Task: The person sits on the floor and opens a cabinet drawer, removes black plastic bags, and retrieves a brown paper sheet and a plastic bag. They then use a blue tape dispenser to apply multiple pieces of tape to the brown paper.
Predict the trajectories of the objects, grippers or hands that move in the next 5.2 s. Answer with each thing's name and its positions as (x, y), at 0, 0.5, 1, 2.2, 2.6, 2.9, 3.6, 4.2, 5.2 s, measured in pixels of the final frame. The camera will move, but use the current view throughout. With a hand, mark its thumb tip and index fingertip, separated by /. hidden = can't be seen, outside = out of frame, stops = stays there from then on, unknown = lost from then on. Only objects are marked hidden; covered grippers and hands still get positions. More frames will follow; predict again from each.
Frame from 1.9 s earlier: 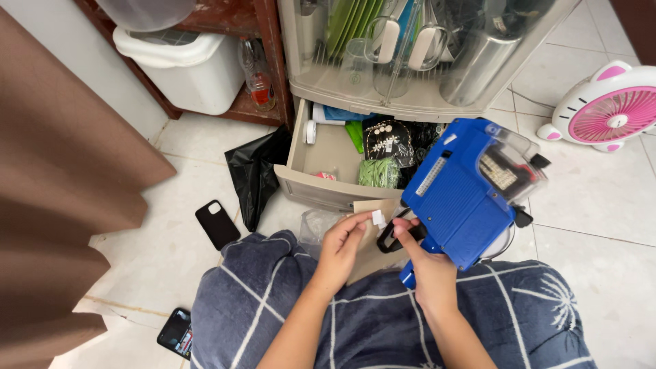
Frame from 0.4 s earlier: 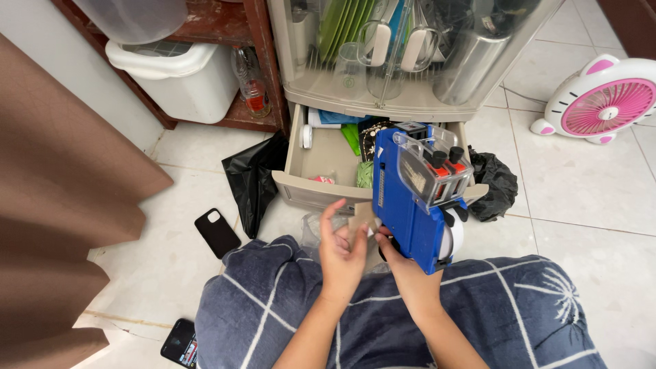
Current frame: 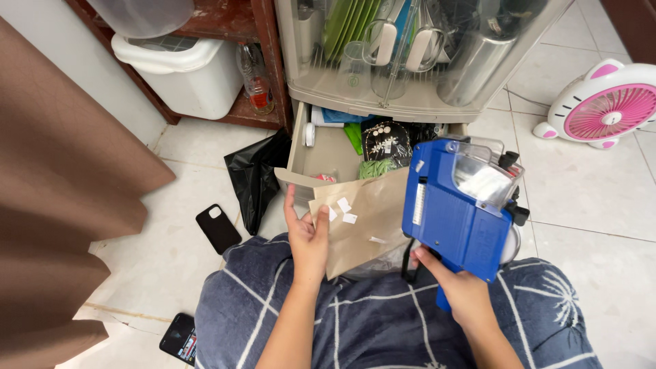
blue price label gun: (461, 213) (447, 244) (447, 243) (399, 261) (399, 254) (390, 253) (374, 252) (381, 263) (448, 265)
brown paper sheet: (364, 221) (361, 210) (365, 224) (351, 195) (337, 214) (331, 215) (336, 212) (324, 207) (337, 219)
left hand: (327, 210)/(297, 188) (315, 204)/(320, 192) (341, 229)/(325, 208) (315, 209)/(327, 195) (316, 207)/(332, 199) (312, 208)/(331, 197) (309, 209)/(334, 200) (289, 206)/(309, 192) (291, 203)/(319, 190)
right hand: (419, 253)/(422, 248) (425, 299)/(423, 294) (427, 296)/(424, 290) (403, 314)/(401, 310) (403, 299)/(408, 288) (399, 297)/(410, 290) (377, 285)/(390, 279) (389, 299)/(404, 290) (493, 321)/(448, 328)

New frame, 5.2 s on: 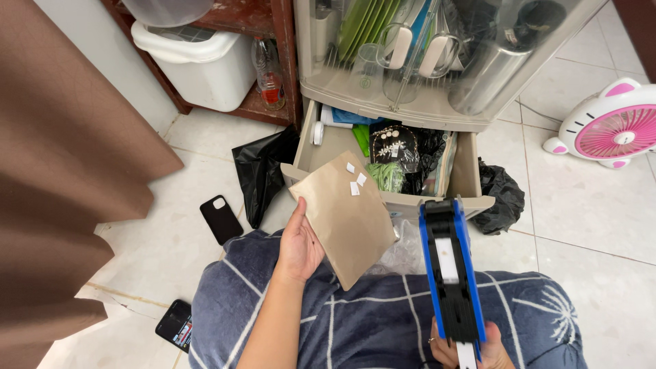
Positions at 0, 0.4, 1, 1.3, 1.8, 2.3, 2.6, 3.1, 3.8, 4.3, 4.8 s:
blue price label gun: (451, 272) (429, 271) (433, 258) (400, 252) (384, 250) (386, 258) (399, 263) (423, 254) (406, 260) (380, 267) (409, 282)
left hand: (299, 199)/(327, 189) (302, 200)/(330, 190) (308, 200)/(336, 190) (316, 203)/(338, 194) (315, 204)/(338, 195) (308, 203)/(331, 193) (304, 202)/(327, 191) (295, 199)/(327, 191) (297, 200)/(327, 190) (295, 200)/(326, 189) (281, 197)/(311, 181)
right hand: (492, 330)/(446, 335) (448, 348)/(421, 329) (443, 331)/(423, 320) (401, 304)/(404, 296) (390, 295)/(399, 289) (393, 305)/(398, 295) (405, 313)/(409, 310) (418, 311)/(417, 306) (405, 309)/(417, 286) (378, 312)/(399, 313) (414, 328)/(422, 320)

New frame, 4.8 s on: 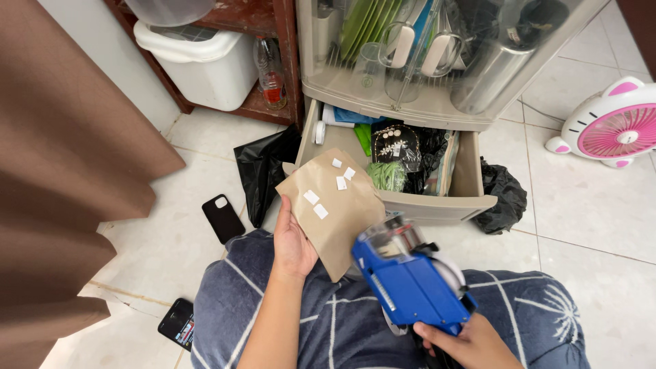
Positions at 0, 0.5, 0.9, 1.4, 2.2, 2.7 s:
blue price label gun: (410, 281) (430, 260) (395, 266) (427, 254) (433, 285) (475, 259)
brown paper sheet: (333, 212) (334, 210) (337, 206) (339, 215) (333, 204) (332, 196)
left hand: (282, 196)/(312, 180) (299, 197)/(325, 190) (312, 198)/(342, 194) (306, 198)/(340, 193) (287, 194)/(316, 183) (336, 214)/(325, 194)
right hand: (416, 326)/(424, 318) (423, 308)/(431, 302) (404, 317)/(412, 301) (431, 313)/(421, 292) (446, 331)/(455, 323) (465, 306)/(461, 295)

